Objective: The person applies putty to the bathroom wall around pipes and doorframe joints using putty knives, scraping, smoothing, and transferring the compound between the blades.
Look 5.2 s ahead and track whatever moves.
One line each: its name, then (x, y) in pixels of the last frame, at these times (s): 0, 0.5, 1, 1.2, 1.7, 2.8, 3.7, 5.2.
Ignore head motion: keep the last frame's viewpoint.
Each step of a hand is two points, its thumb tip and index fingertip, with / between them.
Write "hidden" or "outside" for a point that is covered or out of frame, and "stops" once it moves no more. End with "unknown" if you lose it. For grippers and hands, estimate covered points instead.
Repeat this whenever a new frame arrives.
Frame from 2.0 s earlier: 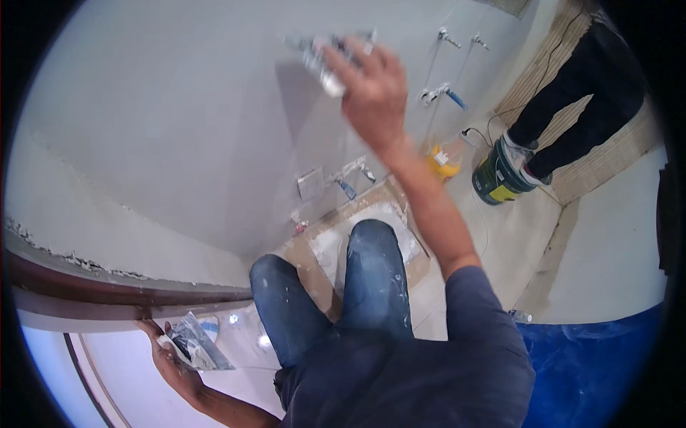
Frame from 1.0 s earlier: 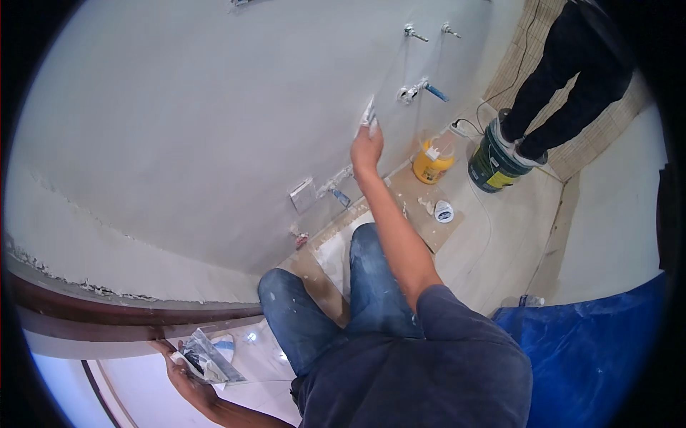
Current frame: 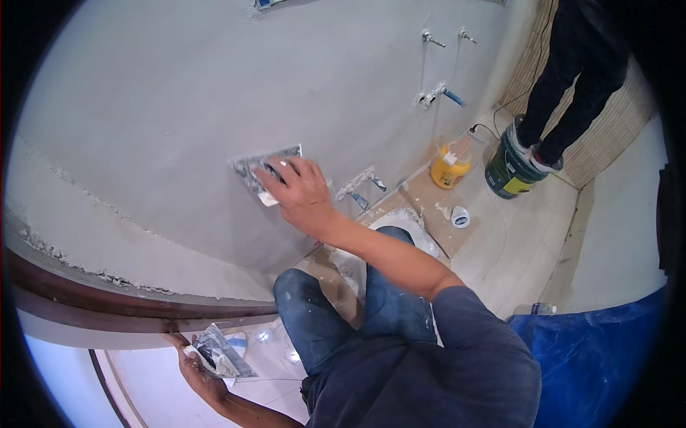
wide metal putty knife with white grip: (268, 171) (321, 79) (334, 190) (355, 185) (313, 320) (325, 274) (322, 295) (379, 178)
wide metal putty knife with white grip: (219, 353) (219, 355) (218, 354) (209, 351) (288, 277) (306, 262) (302, 279) (216, 344)
left hand: (187, 354)/(173, 330) (189, 353)/(169, 330) (186, 352)/(170, 329) (191, 359)/(176, 336) (279, 292)/(290, 281) (306, 240)/(304, 243) (285, 282)/(291, 277) (193, 338)/(193, 324)
right hand: (290, 178)/(266, 155) (340, 94)/(310, 79) (351, 202)/(334, 183) (352, 191)/(349, 174) (331, 324)/(310, 326) (328, 267)/(321, 262) (334, 304)/(314, 296) (389, 176)/(376, 169)

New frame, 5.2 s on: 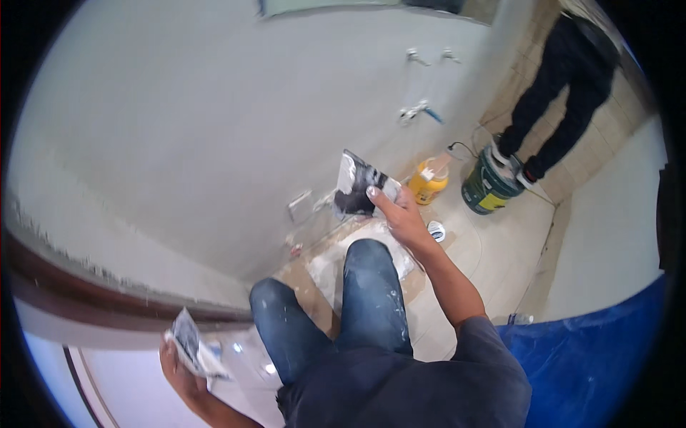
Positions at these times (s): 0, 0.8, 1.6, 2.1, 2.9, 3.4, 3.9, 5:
wide metal putty knife with white grip: (362, 186) (397, 45) (375, 36) (413, 46) (427, 47) (304, 71) (397, 50) (279, 123)
wide metal putty knife with white grip: (193, 346) (179, 340) (181, 341) (182, 341) stops
left hand: (169, 338)/(170, 324) (152, 339)/(156, 326) (153, 340)/(157, 326) stops
right hand: (372, 185)/(360, 178) (386, 57)/(398, 43) (367, 54)/(379, 38) (405, 56)/(410, 39) (423, 49)/(423, 50) (317, 96)/(315, 66) (389, 64)/(399, 48) (299, 132)/(284, 110)

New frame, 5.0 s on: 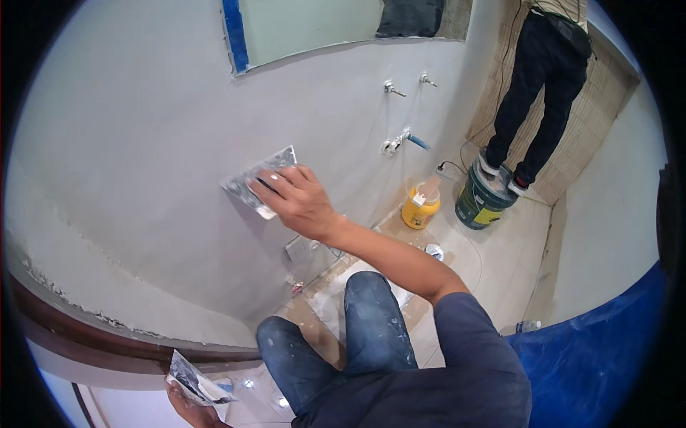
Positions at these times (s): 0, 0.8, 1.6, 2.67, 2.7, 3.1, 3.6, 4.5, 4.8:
wide metal putty knife with white grip: (260, 180) (313, 154) (386, 127) (399, 244) (397, 245) (391, 250) (371, 233) (349, 219) (346, 215)
wide metal putty knife with white grip: (197, 382) (196, 384) (198, 383) (175, 387) (174, 386) (167, 388) (171, 390) (190, 387) (192, 385)
left hand: (170, 385)/(169, 372) (170, 385)/(168, 372) (171, 384)/(173, 371) (156, 385)/(158, 372) (155, 385)/(157, 372) (150, 384)/(151, 371) (155, 384)/(156, 371) (169, 387)/(167, 372) (171, 385)/(168, 371)
right hand: (280, 186)/(263, 167) (328, 157)/(325, 139) (381, 134)/(385, 130) (413, 242)/(402, 237) (412, 243)/(401, 238) (403, 246)/(395, 244) (385, 230)/(375, 228) (358, 209)/(355, 211) (357, 204)/(352, 205)

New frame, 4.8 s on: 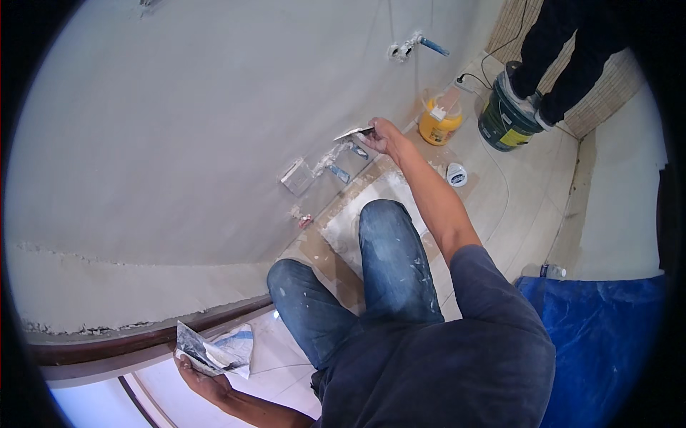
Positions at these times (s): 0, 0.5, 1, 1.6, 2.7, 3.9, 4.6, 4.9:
wide metal putty knife with white grip: (356, 133) (360, 104) (381, 131) (372, 117) (370, 134) (380, 137) (386, 84) (394, 98)
right hand: (367, 120)/(362, 122) (372, 98)/(368, 98) (384, 121)/(380, 126) (376, 110)/(368, 111) (377, 121)/(373, 123) (382, 127)/(378, 125) (393, 82)/(390, 81) (391, 99)/(397, 97)

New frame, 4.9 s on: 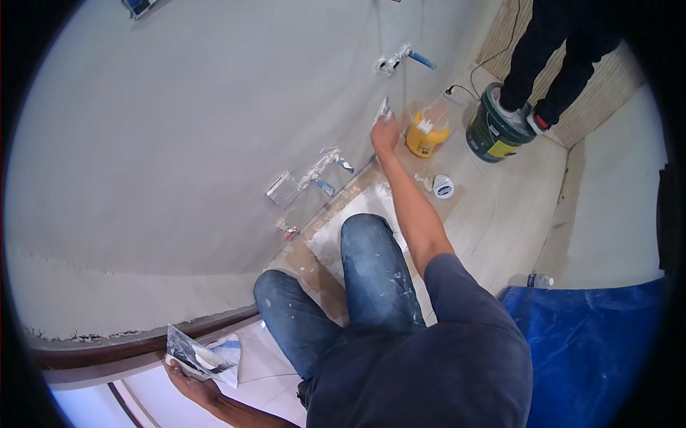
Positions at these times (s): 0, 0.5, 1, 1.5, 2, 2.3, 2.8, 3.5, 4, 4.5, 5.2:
wide metal putty knife with white grip: (384, 111) (378, 144) (344, 96) (386, 103) (379, 141) (359, 123) (352, 160) (334, 153) (351, 149) (340, 147) (307, 294)
wide metal putty knife with white grip: (194, 355) (190, 352) (188, 355) (192, 348) (194, 347) (195, 352) (197, 350) (199, 348) (199, 345) (199, 345) (276, 302)
left hand: (171, 360)/(167, 344) (170, 355)/(167, 341) (166, 363)/(165, 350) (169, 355)/(169, 342) (172, 358)/(167, 342) (174, 360)/(170, 343) (174, 358)/(168, 341) (175, 355)/(171, 338) (175, 354)/(169, 337) (176, 354)/(174, 341) (258, 309)/(262, 295)
right hand: (381, 112)/(386, 110) (383, 139)/(382, 138) (337, 107)/(352, 98) (380, 108)/(386, 106) (371, 146)/(377, 141) (350, 129)/(359, 124) (357, 153)/(352, 152) (345, 138)/(339, 137) (356, 135)/(349, 135) (349, 132)/(343, 130) (310, 297)/(293, 277)

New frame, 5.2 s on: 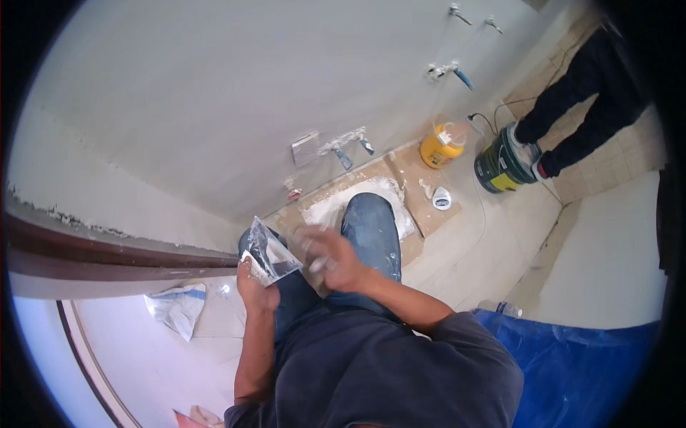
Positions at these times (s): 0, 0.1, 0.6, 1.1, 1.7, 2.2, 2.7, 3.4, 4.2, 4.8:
wide metal putty knife with white grip: (311, 246) (284, 263) (300, 252) (313, 243) (331, 212) (329, 213) (326, 203) (301, 252) (322, 210) (319, 220)
wide metal putty knife with white grip: (268, 254) (263, 242) (243, 262) (255, 267) (237, 267) (247, 256) (272, 226) (274, 223) (263, 244) (262, 249)
left hand: (247, 255)/(255, 243) (252, 254)/(264, 242) (226, 259)/(234, 247) (230, 263)/(243, 250) (213, 261)/(226, 250) (223, 250)/(234, 238) (246, 206)/(250, 207) (269, 194)/(262, 196) (239, 239)/(246, 227) (234, 238)/(243, 228)
right hand: (313, 251)/(302, 225) (301, 274)/(282, 256) (320, 264)/(301, 245) (342, 228)/(313, 227) (353, 196)/(328, 199) (348, 196)/(325, 198) (335, 204)/(327, 197) (321, 227)/(301, 231) (335, 198)/(319, 201) (333, 218)/(321, 208)

